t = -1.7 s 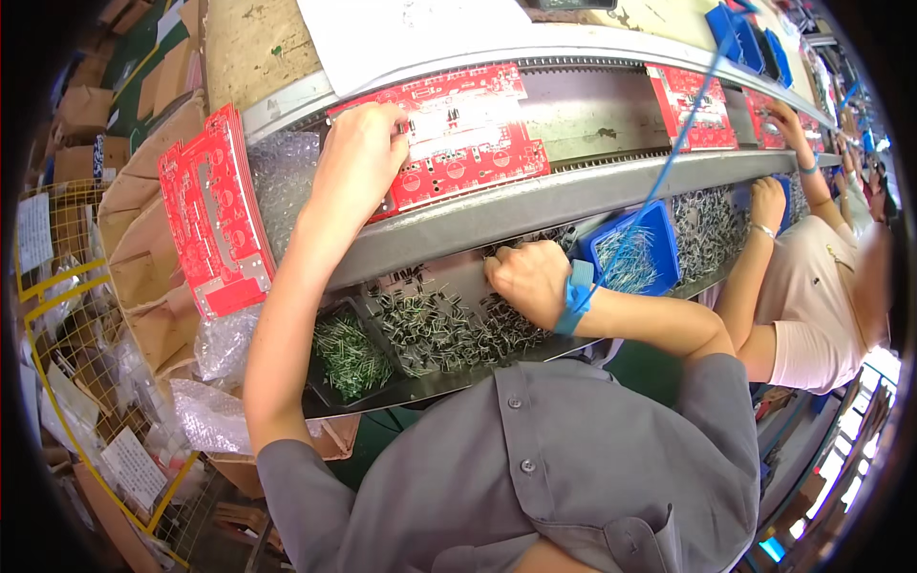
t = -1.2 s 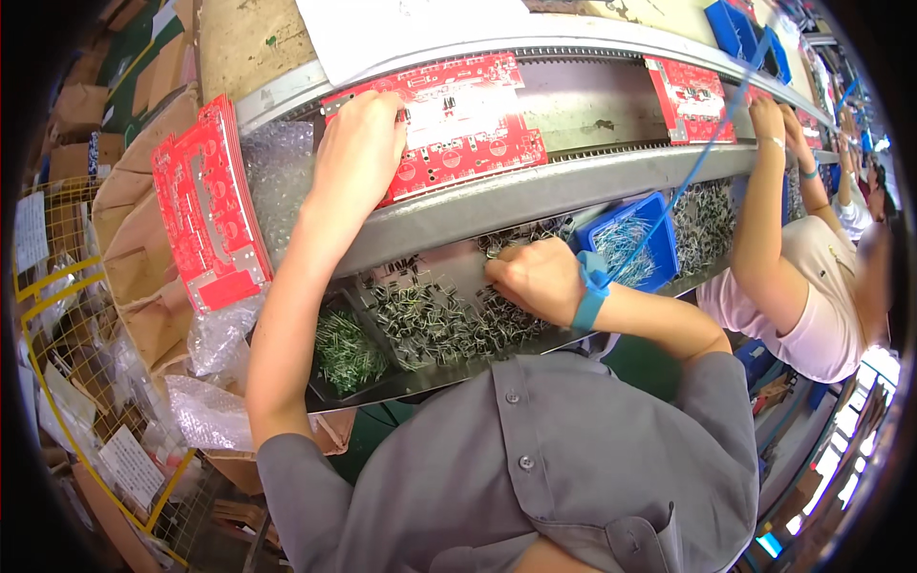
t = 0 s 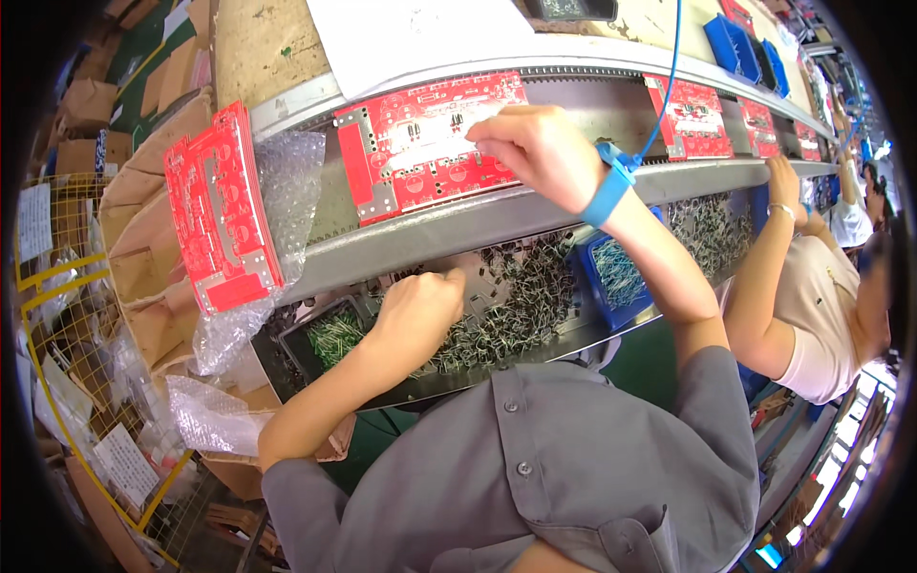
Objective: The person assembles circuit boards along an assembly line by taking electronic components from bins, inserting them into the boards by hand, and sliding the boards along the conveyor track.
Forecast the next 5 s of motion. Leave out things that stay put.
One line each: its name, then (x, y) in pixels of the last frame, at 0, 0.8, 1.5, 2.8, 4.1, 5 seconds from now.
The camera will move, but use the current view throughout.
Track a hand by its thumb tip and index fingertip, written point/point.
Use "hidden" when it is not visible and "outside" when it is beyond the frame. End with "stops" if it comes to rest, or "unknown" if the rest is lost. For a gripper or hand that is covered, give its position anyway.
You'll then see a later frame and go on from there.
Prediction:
left hand: (450, 301)/(444, 293) (389, 146)/(389, 129) (400, 138)/(398, 129) (450, 296)/(453, 287) (392, 142)/(393, 126) (344, 372)/(337, 343)
right hand: (488, 145)/(475, 134) (455, 130)/(445, 116) (509, 268)/(502, 258) (448, 129)/(441, 117) (628, 288)/(623, 283) (618, 273)/(623, 270)

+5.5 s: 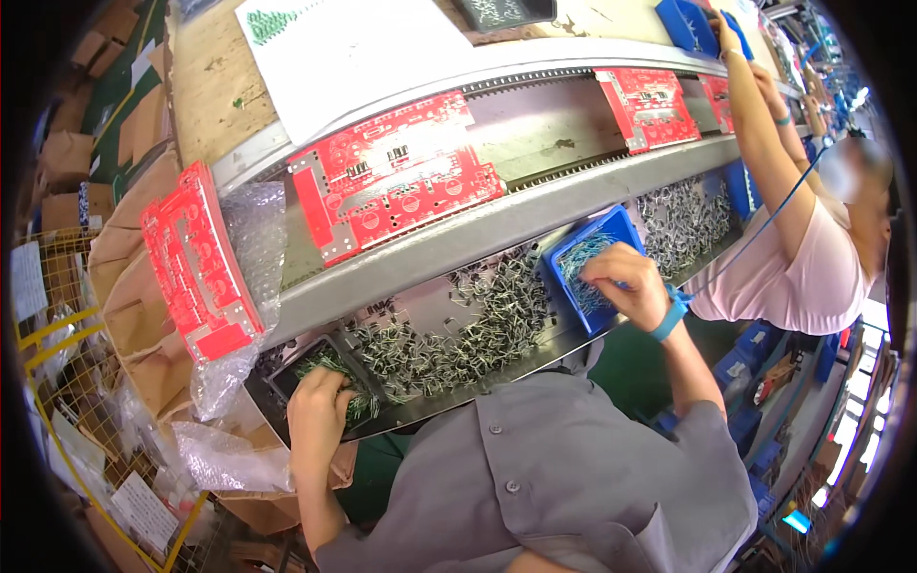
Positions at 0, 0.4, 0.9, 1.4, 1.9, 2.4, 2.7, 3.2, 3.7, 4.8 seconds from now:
left hand: (346, 395)/(341, 387) (338, 386)/(331, 384) (325, 385)/(323, 379) (315, 379)/(312, 371) (342, 273)/(337, 258) (426, 177)/(421, 167) (433, 174)/(432, 166) (434, 178)/(434, 168) (430, 181)/(432, 172) (347, 397)/(339, 375)
right hand: (598, 282)/(590, 276) (510, 184)/(496, 174) (468, 168)/(457, 157) (469, 163)/(458, 153) (467, 175)/(459, 169) (465, 181)/(458, 172) (523, 217)/(510, 201) (601, 288)/(597, 282) (584, 289)/(576, 279) (432, 180)/(417, 169)

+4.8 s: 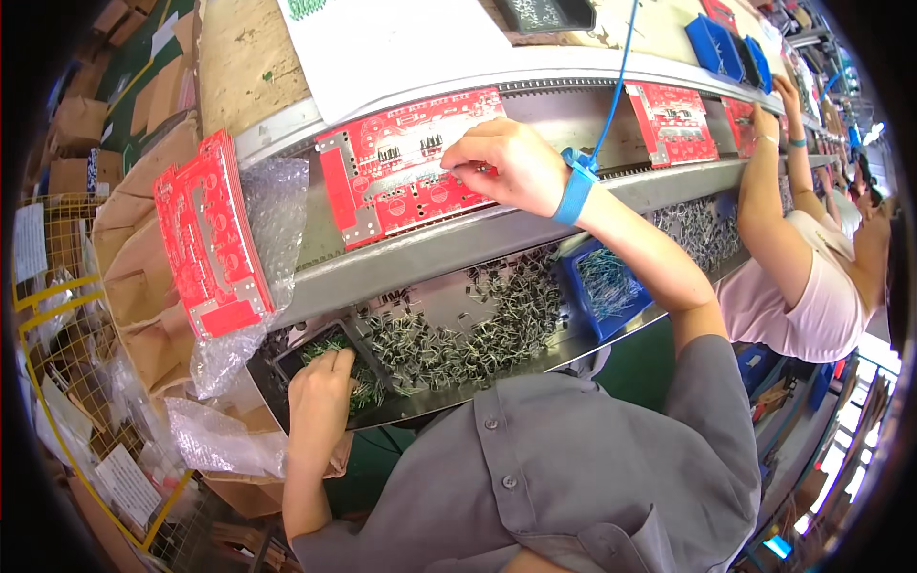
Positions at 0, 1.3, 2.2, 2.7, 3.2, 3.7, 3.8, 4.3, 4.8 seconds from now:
left hand: (352, 384)/(346, 361) (324, 373)/(324, 370) (419, 181)/(420, 168) (422, 181)/(422, 173) (419, 182)/(417, 172) (405, 181)/(409, 174) (403, 180)/(407, 173) (416, 180)/(417, 173) (420, 186)/(422, 178)
right hand: (461, 173)/(448, 162) (460, 181)/(446, 176) (601, 277)/(598, 273) (606, 298)/(599, 292) (606, 300)/(600, 290) (620, 271)/(619, 263) (615, 272)/(614, 264) (597, 284)/(600, 279) (607, 277)/(606, 273)

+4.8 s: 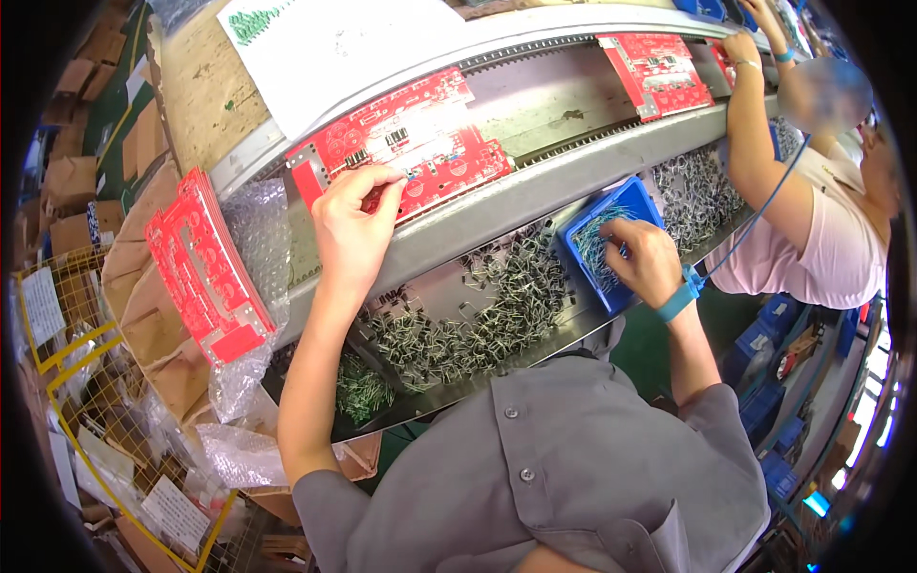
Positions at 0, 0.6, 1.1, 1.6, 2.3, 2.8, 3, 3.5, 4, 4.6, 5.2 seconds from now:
red circuit board: (397, 153) (397, 153) (397, 153) (397, 153) (397, 153) (397, 153) (397, 153) (397, 153) (397, 153) (393, 159) (568, 86)
left hand: (396, 182)/(396, 174) (359, 320)/(351, 307) (356, 375)/(349, 369) (341, 374)/(335, 365) (333, 235)/(329, 225) (360, 199)/(355, 191) (360, 199)/(356, 191) (361, 200)/(355, 193) (361, 200)/(356, 192) (368, 204)/(364, 199) (242, 266)/(177, 259)
right hand: (611, 245)/(609, 241) (472, 190)/(453, 187) (388, 182)/(373, 176) (390, 179)/(377, 174) (392, 193)/(377, 191) (428, 225)/(398, 207) (439, 231)/(411, 215) (445, 236)/(418, 218) (444, 237)/(417, 219) (416, 256)/(389, 239) (552, 148)/(524, 137)

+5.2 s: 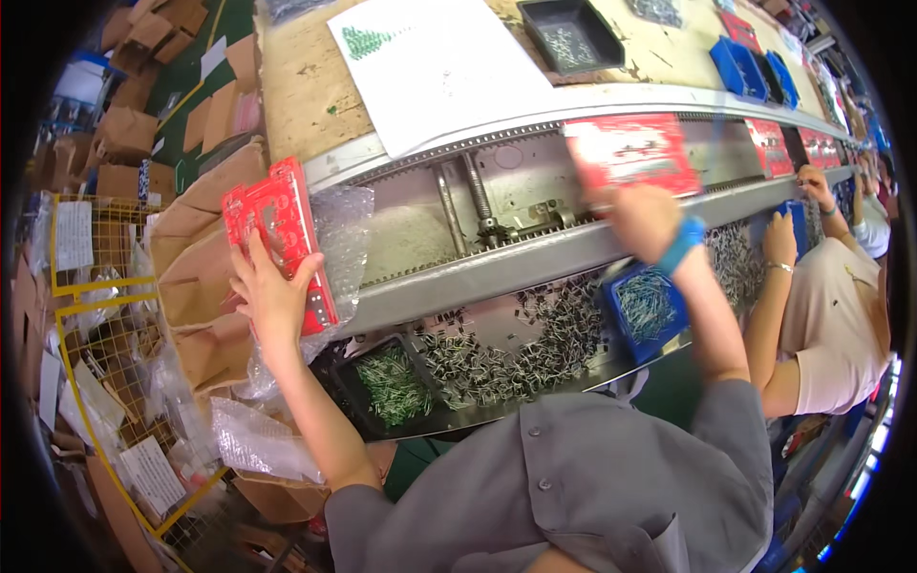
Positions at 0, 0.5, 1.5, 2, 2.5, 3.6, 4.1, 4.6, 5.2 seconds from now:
red circuit board: (630, 158) (710, 152) stops
red circuit board: (278, 251) (404, 222) (473, 193) stops
left hand: (314, 255)/(250, 230) (406, 290)/(395, 199) (469, 256)/(460, 205) (353, 67)/(350, 59) (353, 60)/(351, 52) (499, 143)/(500, 139) (543, 202)/(542, 195) (549, 203)/(545, 196) (554, 200)/(549, 197)
right hand: (610, 210)/(588, 196) (564, 189)/(548, 168) (485, 65)/(488, 65) (508, 97)/(511, 95) (560, 223)/(561, 219) (553, 229)/(556, 227) (513, 351)/(508, 344) (513, 350)/(508, 343) (529, 338)/(513, 321)

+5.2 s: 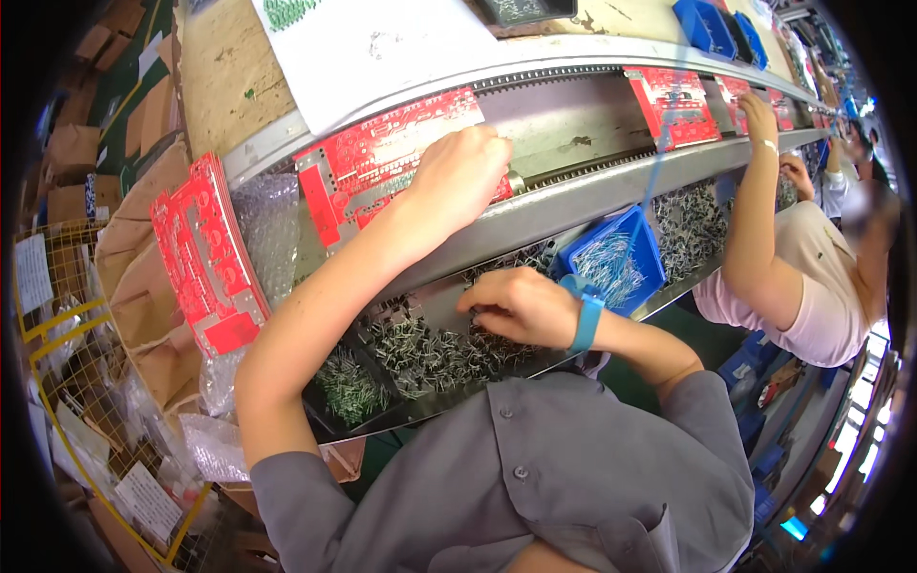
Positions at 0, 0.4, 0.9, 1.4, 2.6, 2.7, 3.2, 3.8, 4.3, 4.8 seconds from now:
left hand: (496, 166)/(491, 163) (439, 277)/(431, 274) (407, 326)/(408, 322) (436, 330)/(434, 318) (362, 184)/(360, 163) (368, 175)/(366, 154) (372, 167)/(372, 150) stops
right hand: (481, 321)/(461, 304) (519, 279)/(504, 260) (455, 156)/(447, 137) (428, 150)/(420, 139) (496, 311)/(490, 306) (494, 310)/(490, 305) (482, 311)/(482, 304) (492, 299)/(477, 292) (493, 301)/(481, 293) (496, 309)/(485, 302)

